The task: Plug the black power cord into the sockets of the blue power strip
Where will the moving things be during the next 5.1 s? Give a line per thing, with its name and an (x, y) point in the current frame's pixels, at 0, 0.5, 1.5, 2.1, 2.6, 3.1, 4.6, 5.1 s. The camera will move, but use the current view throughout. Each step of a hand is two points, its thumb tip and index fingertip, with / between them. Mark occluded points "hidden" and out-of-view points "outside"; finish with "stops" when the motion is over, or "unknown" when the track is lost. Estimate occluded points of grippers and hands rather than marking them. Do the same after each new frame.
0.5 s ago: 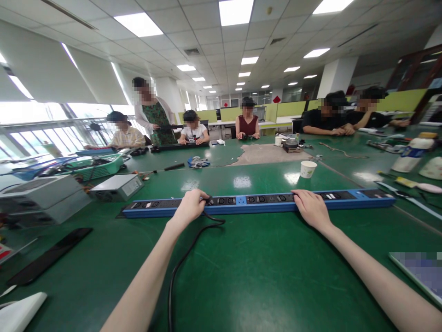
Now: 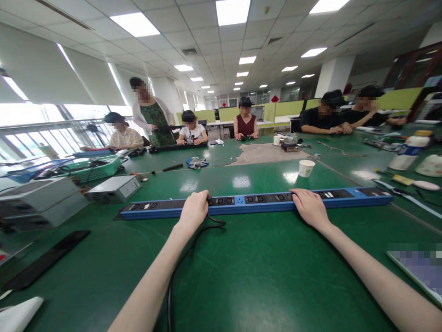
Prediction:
black power cord: (202, 231) (204, 228) (231, 242) (235, 242) (234, 242) (206, 232) (227, 231) (226, 232)
left hand: (205, 201)/(210, 199) (211, 200)/(211, 200) (236, 193)/(236, 190) (240, 195)/(238, 196) (243, 196)/(241, 198) (245, 193)/(242, 189) (275, 194)/(270, 192) (280, 199)/(277, 191)

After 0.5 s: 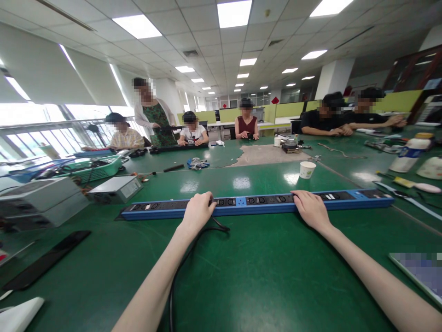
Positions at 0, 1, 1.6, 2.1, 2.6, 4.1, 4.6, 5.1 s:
black power cord: (206, 230) (233, 243) (236, 243) (236, 244) (208, 234) (229, 232) (227, 234) (232, 231)
left hand: (213, 202)/(213, 201) (238, 194)/(238, 191) (242, 196)/(240, 197) (244, 197)/(242, 199) (246, 194)/(243, 190) (276, 195)/(272, 193) (282, 200)/(278, 192) (286, 193)/(279, 185)

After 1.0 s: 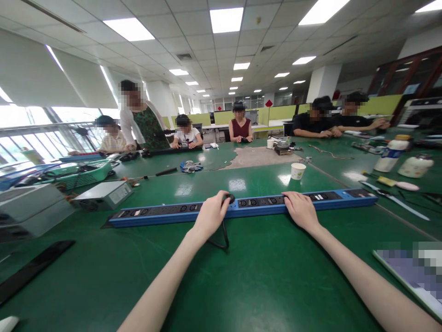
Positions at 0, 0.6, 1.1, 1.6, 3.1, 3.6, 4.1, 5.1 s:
black power cord: (222, 247) (226, 247) (226, 247) (196, 239) (219, 236) (217, 238) (222, 235) (243, 246)
left hand: (227, 197)/(228, 195) (232, 199)/(230, 200) (234, 200)/(232, 202) (236, 197)/(233, 193) (266, 197)/(261, 195) (271, 202)/(268, 194) (274, 195)/(268, 188) (282, 201)/(273, 196)
right hand: (287, 199)/(282, 194) (287, 198)/(283, 194) (287, 198)/(283, 194) (288, 198)/(283, 194) (289, 198)/(284, 194) (289, 199)/(283, 194) (288, 198)/(283, 194) (298, 208)/(280, 200)

